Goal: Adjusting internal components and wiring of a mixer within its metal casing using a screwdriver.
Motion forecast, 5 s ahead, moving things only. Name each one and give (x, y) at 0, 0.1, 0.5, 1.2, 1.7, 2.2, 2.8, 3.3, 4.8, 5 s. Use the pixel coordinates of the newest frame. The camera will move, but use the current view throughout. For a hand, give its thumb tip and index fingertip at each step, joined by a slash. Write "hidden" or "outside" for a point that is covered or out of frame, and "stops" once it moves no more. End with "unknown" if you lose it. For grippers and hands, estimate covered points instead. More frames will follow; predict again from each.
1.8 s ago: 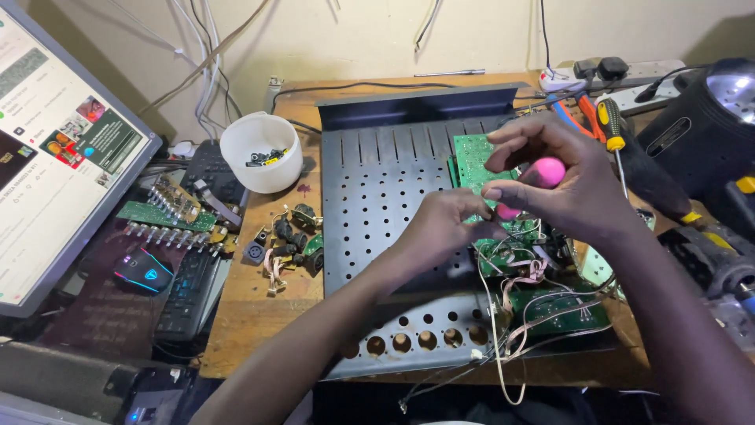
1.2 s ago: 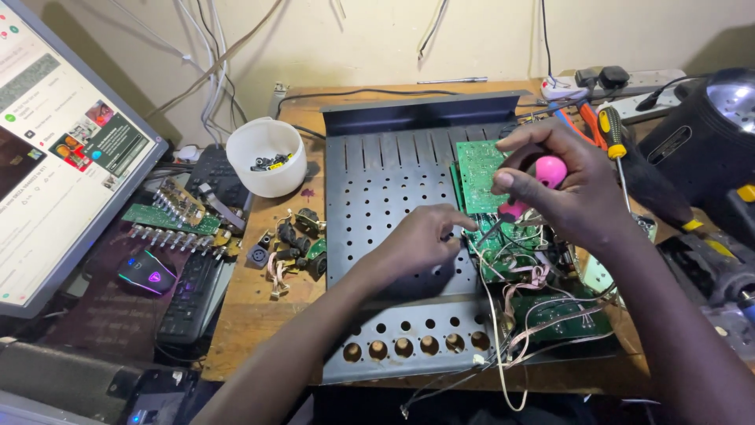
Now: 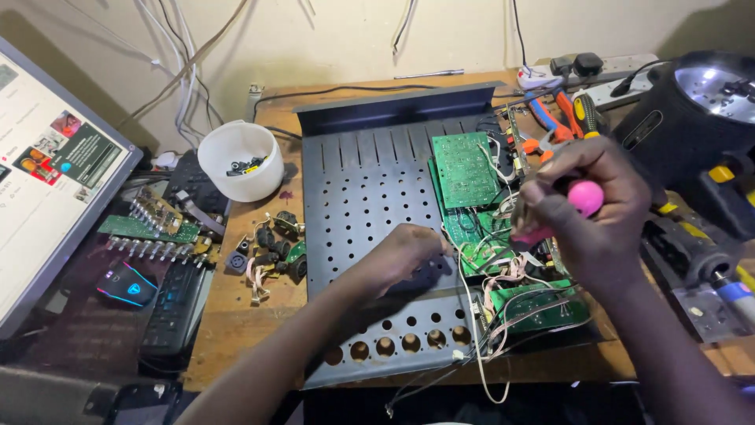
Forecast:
pink and black screwdriver: (549, 224) (541, 230) (525, 230) (523, 236) (519, 237) (491, 232) (526, 253) (506, 258) (510, 235) (512, 235)
left hand: (449, 244)/(450, 266) (456, 259)/(459, 270) (458, 273)/(465, 270) (456, 272)/(466, 268) (446, 261)/(459, 257) (456, 254)/(463, 243) (495, 268)/(490, 277) (498, 287)/(450, 277) (492, 271)/(497, 267) (502, 283)/(478, 251)
right hand: (528, 188)/(549, 179) (518, 193)/(538, 185) (504, 195)/(527, 189) (499, 206)/(520, 197) (496, 209)/(518, 203) (461, 213)/(494, 196) (523, 203)/(511, 223) (483, 211)/(468, 231) (473, 231)/(481, 196) (474, 210)/(485, 190)

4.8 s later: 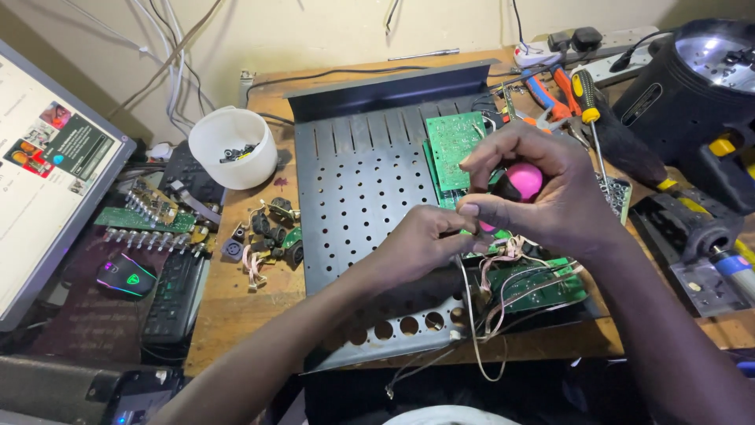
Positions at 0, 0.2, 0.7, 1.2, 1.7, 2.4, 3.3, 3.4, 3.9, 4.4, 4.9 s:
pink and black screwdriver: (501, 207) (503, 206) (527, 166) (543, 163) (492, 177) (494, 176) (470, 182) (472, 177) (463, 172) (477, 179) (475, 176)
left hand: (486, 247)/(492, 244) (497, 259)/(472, 229) (476, 238)/(481, 244) (415, 217)/(422, 212) (426, 215)/(444, 221) (406, 184)/(447, 199) (445, 208)/(458, 207) (465, 221)/(472, 204) (471, 212)/(477, 208) (474, 219)/(481, 214) (478, 217)/(452, 223)
right hand: (464, 204)/(472, 168) (464, 183)/(475, 162) (502, 108)/(531, 81) (531, 81)/(559, 69) (471, 123)/(497, 122) (479, 123)/(506, 122) (450, 162)/(453, 119) (470, 142)/(478, 133) (451, 157)/(442, 148) (507, 119)/(463, 140) (437, 155)/(444, 143)

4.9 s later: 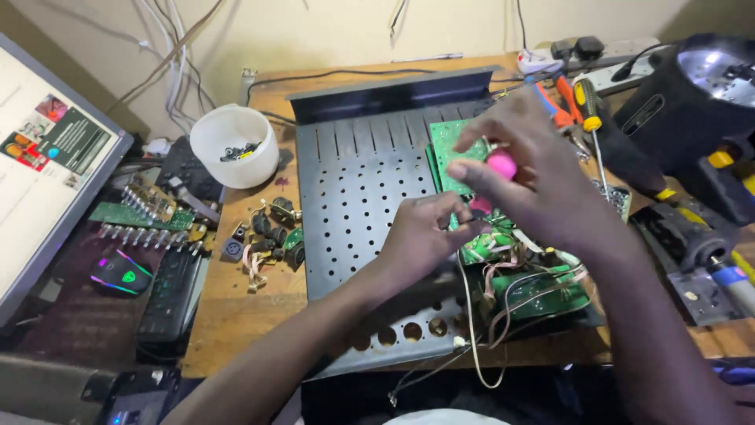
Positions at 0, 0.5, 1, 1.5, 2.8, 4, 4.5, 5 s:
pink and black screwdriver: (488, 189) (506, 188) (514, 189) (492, 189) (525, 128) (425, 172) (543, 104) (564, 105)
left hand: (487, 228)/(460, 233) (502, 236)/(471, 224) (505, 244)/(486, 216) (502, 246)/(489, 200) (341, 179)/(350, 171) (349, 188)/(355, 167) (380, 159)/(392, 150) (405, 166)/(418, 155)
right hand: (452, 168)/(457, 155) (481, 210)/(474, 168) (471, 207)/(471, 154) (462, 195)/(459, 158) (483, 98)/(490, 78) (412, 181)/(403, 172) (509, 106)/(505, 92) (530, 104)/(527, 103)

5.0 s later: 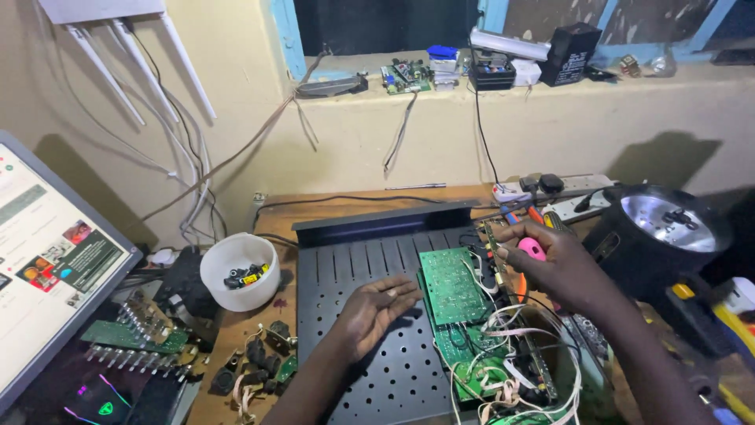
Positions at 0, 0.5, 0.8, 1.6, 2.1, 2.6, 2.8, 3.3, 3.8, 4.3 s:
pink and black screwdriver: (530, 253) (507, 239) (506, 235) (470, 67) (453, 53) (436, 184) (436, 238) (439, 266) (446, 273) (441, 273)
small blue plastic tray: (442, 51) (442, 51) (442, 51) (442, 51) (433, 41) (394, 176) (386, 229) (399, 248) (407, 242) (386, 246)
left hand: (397, 294)/(409, 282) (385, 290)/(396, 282) (377, 280)/(393, 277) (379, 278)/(393, 279) (379, 277)/(398, 279) (336, 249)/(343, 224) (359, 232)/(371, 206) (395, 242)/(407, 214) (408, 248)/(413, 203) (382, 275)/(385, 211)
right hand: (502, 252)/(500, 247) (479, 240)/(476, 236) (478, 235)/(475, 233) (457, 62)/(462, 54) (447, 48)/(446, 44) (413, 184)/(409, 183) (411, 240)/(402, 235) (412, 265)/(406, 255) (422, 267)/(416, 261) (414, 269)/(407, 258)

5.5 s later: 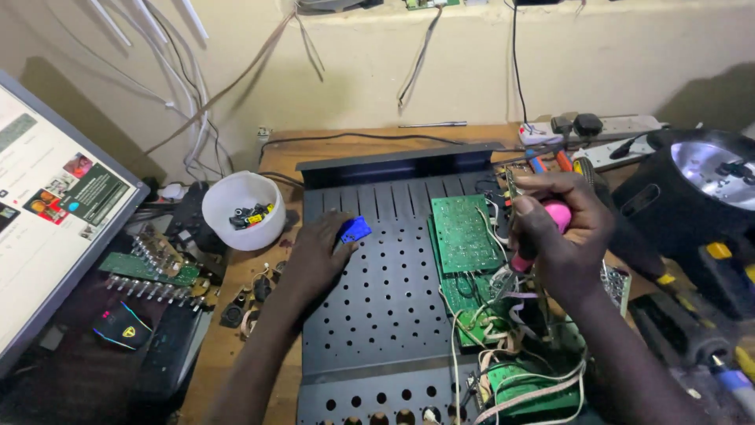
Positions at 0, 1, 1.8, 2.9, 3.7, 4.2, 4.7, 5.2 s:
pink and black screwdriver: (533, 242) (621, 306) (610, 283) (580, 267) (583, 270) (589, 285) (569, 290) (573, 286)
left hand: (355, 244)/(352, 217) (478, 356)/(492, 350) (508, 328)/(514, 307) (483, 331)/(501, 321) (531, 297)/(545, 267) (542, 306)/(555, 299) (545, 303)/(547, 301) (541, 304)/(550, 290)
right hand: (522, 200)/(524, 188) (623, 258)/(628, 250) (613, 243)/(626, 239) (586, 233)/(597, 233) (595, 237)/(564, 254) (579, 246)/(546, 247) (559, 242)/(532, 238) (576, 280)/(560, 229)

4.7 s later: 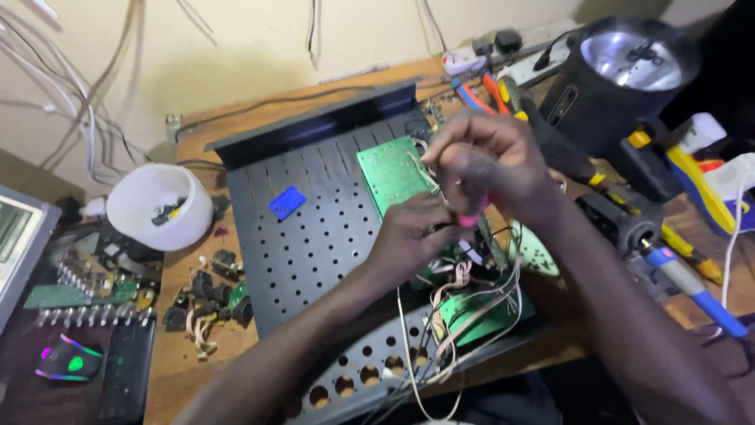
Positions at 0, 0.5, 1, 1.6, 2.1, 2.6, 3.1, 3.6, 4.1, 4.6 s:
pink and black screwdriver: (471, 207) (474, 201) (481, 202) (481, 203) (480, 201) (447, 208) (459, 203) (439, 156) (425, 139) (487, 170)
left hand: (472, 229)/(475, 226) (471, 231)/(478, 215) (472, 237)/(485, 219) (472, 236)/(484, 233) (470, 233)/(482, 226) (484, 239)/(469, 204) (487, 238)/(465, 176) (417, 234)/(425, 212) (292, 197)/(291, 189) (401, 264)/(410, 231)
right hand: (449, 157)/(430, 161) (473, 194)/(453, 145) (462, 190)/(450, 181) (467, 187)/(462, 194) (464, 186)/(462, 190) (434, 210)/(433, 172) (441, 191)/(427, 166) (429, 125)/(420, 82) (413, 91)/(412, 58) (462, 130)/(453, 109)

